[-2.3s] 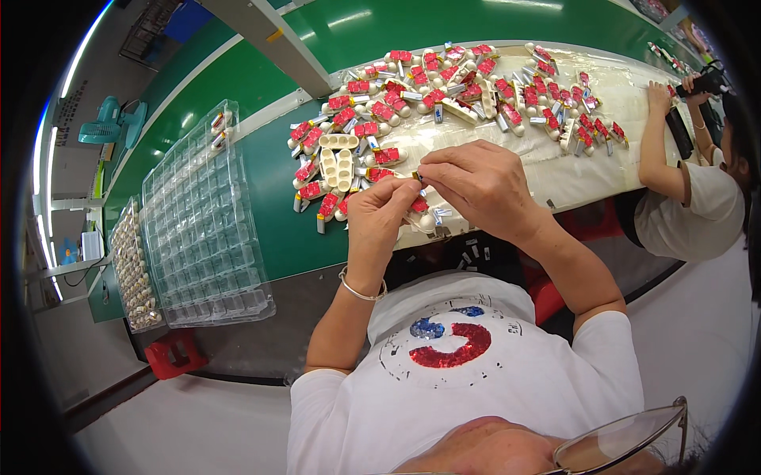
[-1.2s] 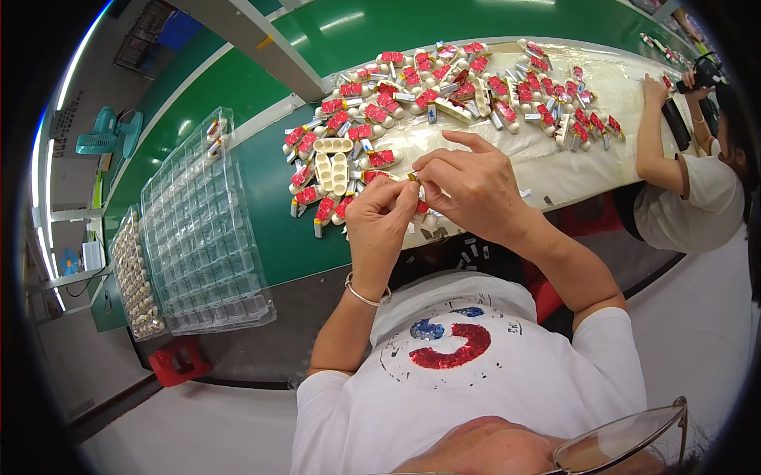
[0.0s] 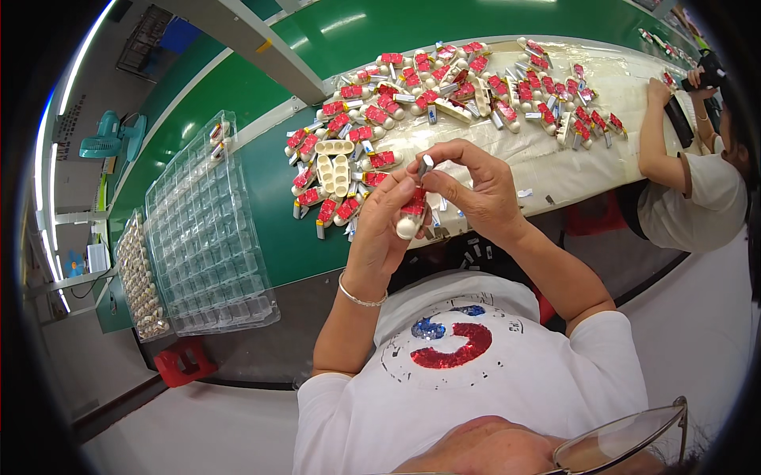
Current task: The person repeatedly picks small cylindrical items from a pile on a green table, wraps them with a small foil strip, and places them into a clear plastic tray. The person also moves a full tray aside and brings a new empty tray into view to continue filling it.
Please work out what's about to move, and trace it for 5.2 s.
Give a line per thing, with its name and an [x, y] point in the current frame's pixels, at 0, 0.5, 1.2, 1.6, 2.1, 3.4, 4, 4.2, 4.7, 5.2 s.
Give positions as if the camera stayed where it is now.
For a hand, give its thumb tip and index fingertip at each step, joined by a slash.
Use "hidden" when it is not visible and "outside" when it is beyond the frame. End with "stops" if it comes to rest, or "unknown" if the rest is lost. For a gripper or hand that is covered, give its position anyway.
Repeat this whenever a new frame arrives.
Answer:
small white cylindrical item with red circuit board and foil tab: [413, 211] [410, 182] [404, 190] [403, 192] [407, 189] [402, 184] [419, 182] [418, 182] [411, 199] [269, 182]
small white cylindrical item with red circuit board and foil tab: [453, 112] [453, 112] [453, 112] [453, 112] [453, 112] [453, 112] [453, 112] [453, 112] [453, 112] [449, 127]
left hand: [401, 181]/[422, 167] [414, 195]/[403, 165] [415, 200]/[401, 171] [415, 203]/[403, 175] [402, 199]/[390, 182] [390, 196]/[385, 173] [410, 206]/[404, 182] [410, 203]/[406, 181] [414, 206]/[410, 186] [283, 184]/[275, 169]
right hand: [427, 178]/[423, 163] [435, 177]/[432, 155] [434, 192]/[423, 175] [437, 194]/[423, 178] [425, 202]/[412, 167] [426, 195]/[434, 190] [424, 191]/[409, 169] [423, 188]/[412, 171] [423, 195]/[420, 183] [434, 153]/[427, 122]

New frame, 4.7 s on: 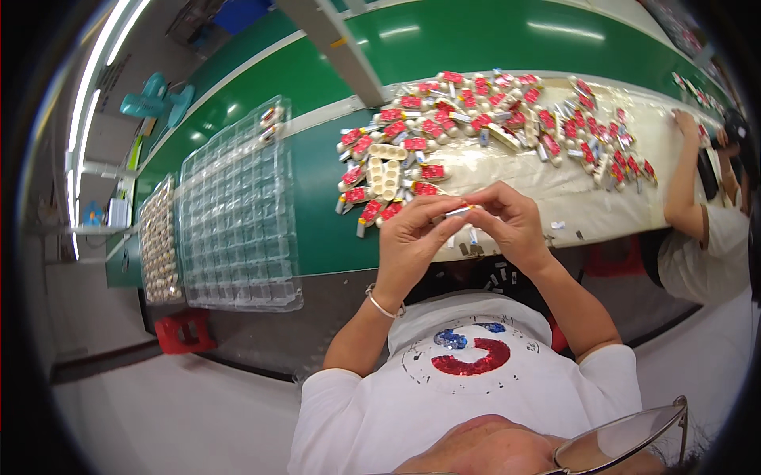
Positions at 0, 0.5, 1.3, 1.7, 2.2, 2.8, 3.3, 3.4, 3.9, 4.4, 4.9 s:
small white cylindrical item with red circuit board and foil tab: [458, 213] [321, 173] [272, 142] stops
small white cylindrical item with red circuit board and foil tab: [504, 137] [498, 151] [488, 173] [493, 176] [494, 184] [479, 216] [475, 221] [475, 220] [476, 219] [477, 217] [479, 213]
left hand: [458, 221]/[457, 201] [333, 177]/[327, 162] [260, 151]/[265, 135] [353, 173]/[356, 158] [489, 187]/[476, 160] [473, 194]/[484, 191] [473, 196]/[477, 194] [472, 194]/[476, 194] [475, 195]/[478, 193] stops
right hand: [468, 212]/[466, 200] [482, 174]/[480, 144] [507, 172]/[494, 162] [521, 178]/[505, 165] [502, 176]/[502, 171] [492, 198]/[492, 185] [491, 206]/[495, 196] [490, 204]/[496, 196] [495, 201]/[494, 193] [491, 201]/[495, 194] [494, 195]/[500, 192]

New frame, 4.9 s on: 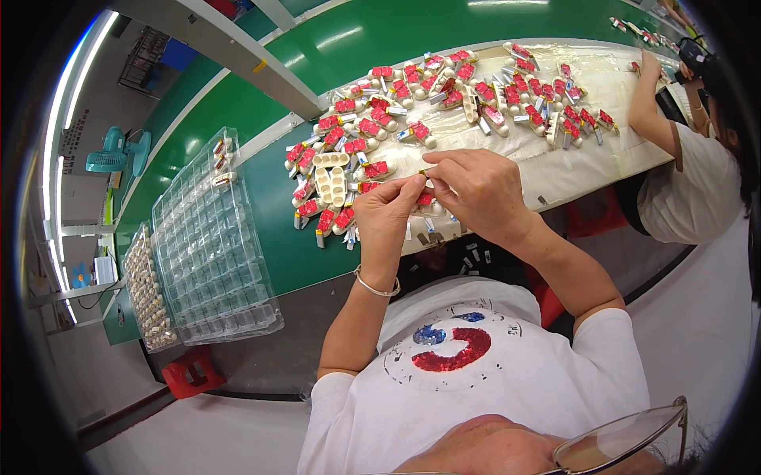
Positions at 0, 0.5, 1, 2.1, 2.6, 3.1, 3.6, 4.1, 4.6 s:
small white cylindrical item with red circuit board and foil tab: [426, 201] [401, 200] [411, 209] [395, 183] [387, 192] [395, 196] [404, 190] [404, 191] [392, 189]
left hand: [420, 177]/[425, 175] [394, 179]/[406, 179] [407, 185]/[423, 185] [403, 196]/[396, 169] [401, 202]/[394, 173] [409, 209]/[401, 177] [391, 201]/[383, 180] [396, 195]/[389, 181] [389, 192]/[385, 179]
right hand: [438, 179]/[443, 175] [479, 171]/[475, 166] [432, 192]/[426, 171] [431, 189]/[418, 166] [426, 199]/[412, 178] [437, 205]/[414, 186] [422, 213]/[414, 172] [423, 196]/[412, 179] [412, 205]/[402, 175]

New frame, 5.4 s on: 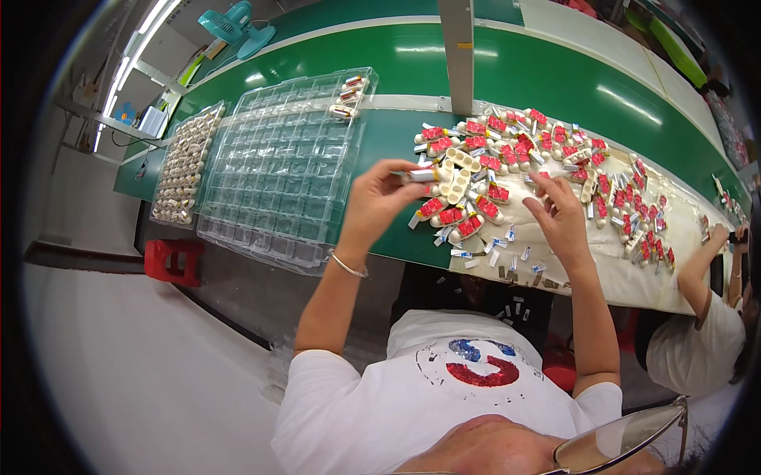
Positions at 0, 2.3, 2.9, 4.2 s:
small white cylindrical item with red circuit board and foil tab: [421, 176] [376, 132] stops
small white cylindrical item with red circuit board and foil tab: hidden [535, 239] [527, 239] [516, 233]
left hand: [423, 187]/[420, 167] [524, 225]/[529, 219] [526, 230]/[526, 228] [512, 217]/[521, 219]
right hand: [527, 205]/[531, 177] [545, 234]/[547, 223] [536, 237]/[543, 229] [564, 233]/[564, 221]

